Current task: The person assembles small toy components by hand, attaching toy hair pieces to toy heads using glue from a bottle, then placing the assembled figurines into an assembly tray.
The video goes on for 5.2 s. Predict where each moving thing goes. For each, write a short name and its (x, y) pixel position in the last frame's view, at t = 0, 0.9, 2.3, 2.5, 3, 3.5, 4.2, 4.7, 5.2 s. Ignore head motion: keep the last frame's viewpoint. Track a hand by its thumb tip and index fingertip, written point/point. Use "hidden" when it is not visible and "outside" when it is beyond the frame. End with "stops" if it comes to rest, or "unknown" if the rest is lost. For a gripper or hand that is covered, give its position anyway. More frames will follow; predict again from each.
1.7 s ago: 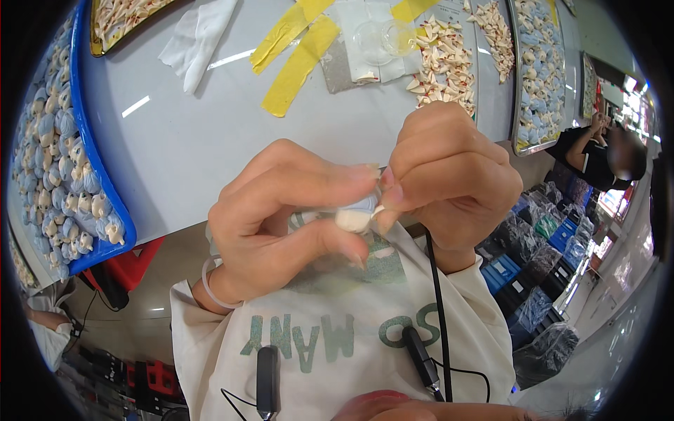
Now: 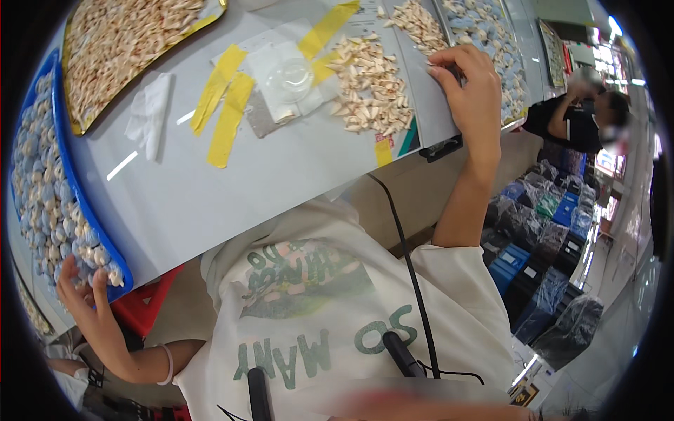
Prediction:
blue-haired toy head: hidden (98, 296) (214, 220) (216, 217) (248, 231) (258, 225) (225, 210) (234, 214) (217, 212)
small cream pointed toy piece: hidden hidden (289, 75) (284, 187) (259, 230) (268, 227) (235, 215) (244, 219) (227, 217)
left hand: (88, 272)/(71, 258) (108, 320)/(91, 281) (234, 252)/(213, 192) (235, 264)/(211, 189) (271, 254)/(227, 216) (283, 249)/(244, 214) (256, 246)/(203, 194) (264, 252)/(210, 196) (245, 247)/(194, 194)
right hand: (444, 69)/(445, 59) (471, 68)/(468, 57) (314, 75)/(313, 62) (282, 195)/(298, 153) (254, 236)/(267, 209) (279, 219)/(285, 211) (445, 71)/(443, 66) (407, 67)/(407, 59) (448, 60)/(447, 46)

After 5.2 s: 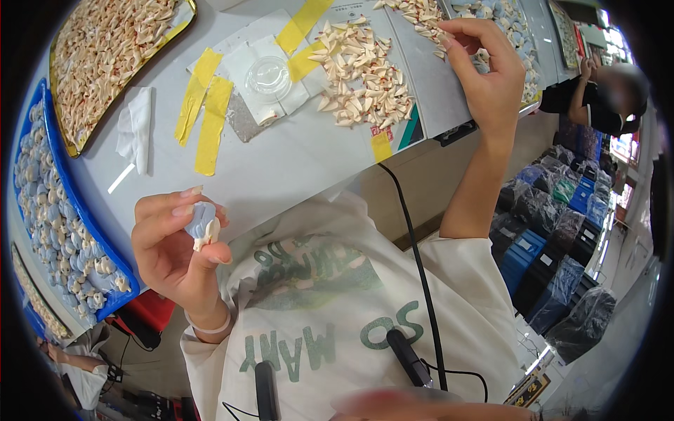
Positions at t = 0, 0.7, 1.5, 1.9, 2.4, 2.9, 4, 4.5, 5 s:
blue-haired toy head: (202, 224) (195, 225) (189, 229) (190, 231) (198, 235) (186, 229) (229, 232) (228, 243) (236, 247)
small cream pointed toy piece: (213, 228) (204, 229) (198, 234) (199, 236) (185, 244) (168, 232) hidden hidden hidden
small cream pointed toy piece: hidden hidden (417, 39) (427, 91) (355, 58) (230, 91) (247, 228) (240, 241) (244, 249)
left hand: (231, 258)/(181, 207) (221, 255)/(173, 210) (215, 258)/(170, 216) (215, 263)/(169, 216) (217, 285)/(191, 218) (214, 276)/(181, 210) (251, 269)/(216, 221) (258, 280)/(209, 224) (255, 286)/(225, 223)
right hand: (450, 41)/(449, 26) (395, 44)/(394, 36) (429, 45)/(413, 26) (434, 88)/(426, 69) (360, 64)/(363, 41) (249, 82)/(250, 61) (262, 223)/(250, 206) (242, 252)/(247, 217) (253, 245)/(250, 233)

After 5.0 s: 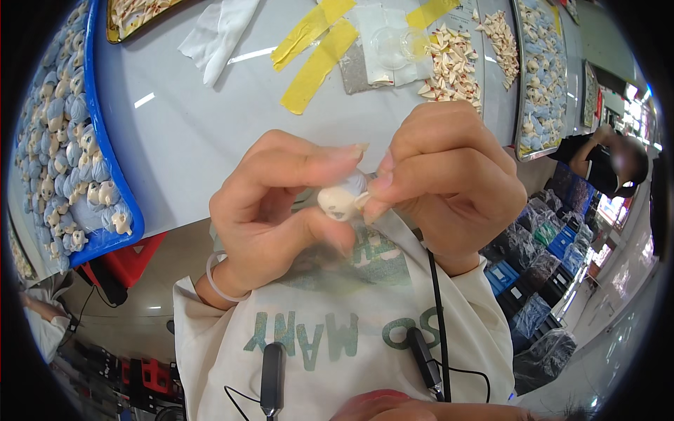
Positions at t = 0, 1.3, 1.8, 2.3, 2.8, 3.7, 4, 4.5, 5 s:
blue-haired toy head: (342, 196) (318, 165) (376, 188) (539, 96) hidden hidden hidden hidden hidden
small cream pointed toy piece: (362, 198) (319, 193) hidden hidden hidden hidden hidden hidden hidden
blue-haired toy head: hidden hidden hidden hidden hidden (73, 203) (122, 214) (266, 164) (287, 149)
small cream pointed toy piece: hidden hidden hidden hidden hidden hidden hidden (424, 50) (434, 62)
left hand: (351, 244)/(335, 165) (291, 192)/(318, 117) (377, 216)/(324, 100) (72, 249)/(48, 158) (102, 194)/(88, 188) (80, 207)/(68, 197) (144, 231)/(100, 198) (278, 205)/(253, 136) (273, 179)/(282, 107)
right hand: (366, 196)/(389, 179) (411, 189)/(424, 176) (389, 207)/(403, 142) (533, 103)/(538, 86) (507, 70)/(511, 64) (523, 68)/(523, 60) (526, 68)/(527, 64) (450, 50)/(456, 39) (439, 67)/(448, 52)

